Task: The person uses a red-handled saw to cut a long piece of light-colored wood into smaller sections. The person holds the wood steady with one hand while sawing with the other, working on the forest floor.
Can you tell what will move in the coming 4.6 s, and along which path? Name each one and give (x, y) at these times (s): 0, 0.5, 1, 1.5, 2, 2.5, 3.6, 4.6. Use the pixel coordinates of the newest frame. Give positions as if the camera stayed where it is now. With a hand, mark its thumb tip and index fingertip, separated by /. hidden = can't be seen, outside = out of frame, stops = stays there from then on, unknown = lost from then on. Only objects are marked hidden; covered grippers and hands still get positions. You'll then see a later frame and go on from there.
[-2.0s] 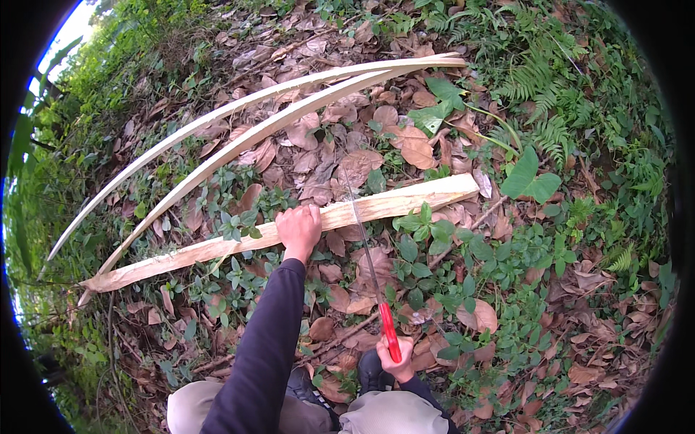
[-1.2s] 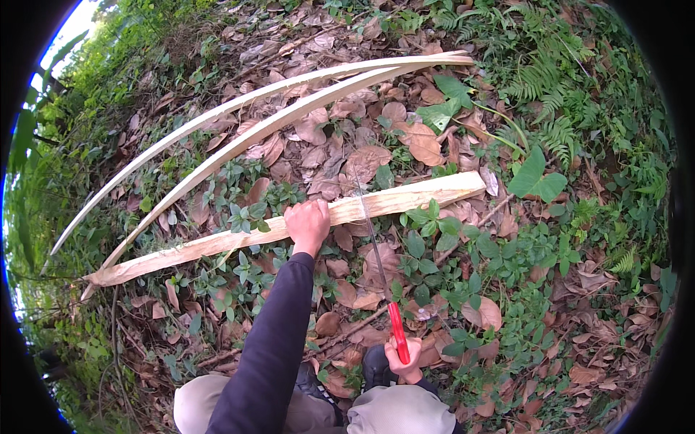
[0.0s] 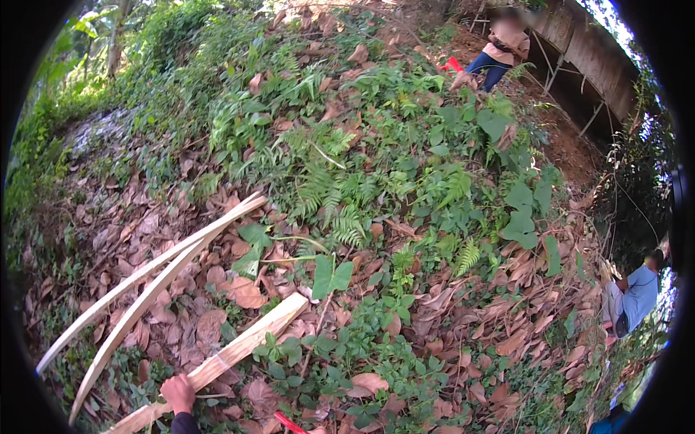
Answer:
red-handled hand saw: (267, 408) (243, 392) (259, 392) (270, 402) (267, 396) (261, 394) (275, 406) (276, 402)
wide light-colored wood plank: (190, 382) (181, 382) (175, 399) (174, 399) (175, 394) stops
right hand: outside (277, 429)/(287, 430) outside outside outside outside outside outside

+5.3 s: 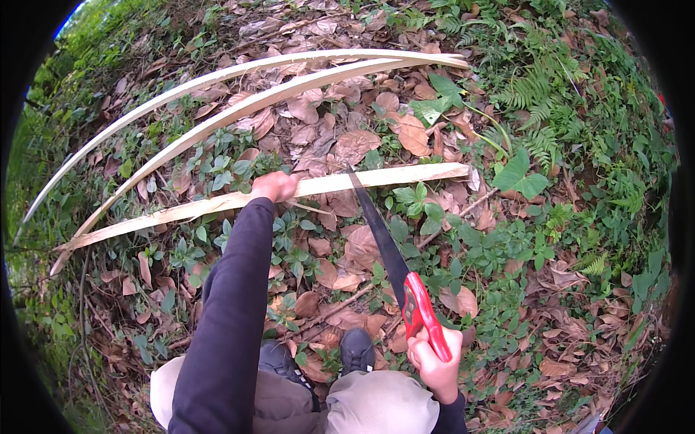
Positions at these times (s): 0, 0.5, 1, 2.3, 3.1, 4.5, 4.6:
red-handled hand saw: (397, 268) (382, 253) (391, 268) (381, 240) (373, 252) (367, 243) (365, 241)
wide light-colored wood plank: (268, 194) (266, 199) (268, 196) (267, 193) (286, 187) (231, 201) (232, 197)
left hand: (292, 175)/(280, 186) (292, 178)/(280, 186) (293, 177)/(281, 186) (294, 178)/(282, 187) (283, 180)/(275, 184) (273, 207)/(271, 181) (275, 204)/(273, 181)
right hand: (406, 337)/(414, 347) (396, 320)/(404, 330) (403, 334)/(411, 345) (393, 313)/(400, 321) (381, 297)/(389, 304) (373, 301)/(381, 310) (370, 302)/(379, 309)

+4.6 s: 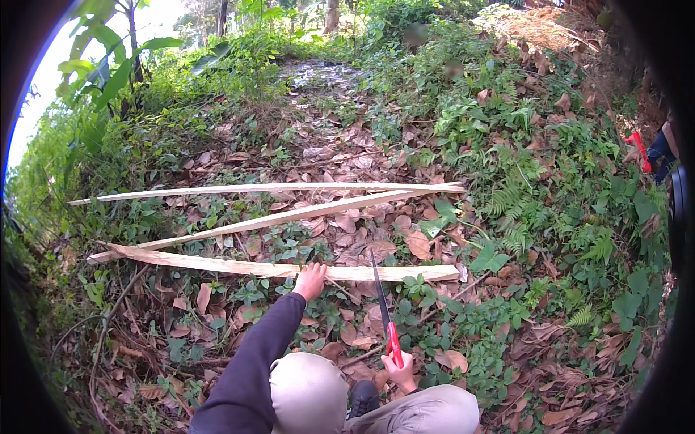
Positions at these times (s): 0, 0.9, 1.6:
wide light-colored wood plank: (292, 271) (423, 271) (298, 269)
left hand: (322, 284)/(324, 268) (323, 278)/(322, 266) (333, 274)/(330, 267)
right hand: (383, 357)/(390, 364) (411, 321)/(413, 325) (399, 333)/(403, 338)

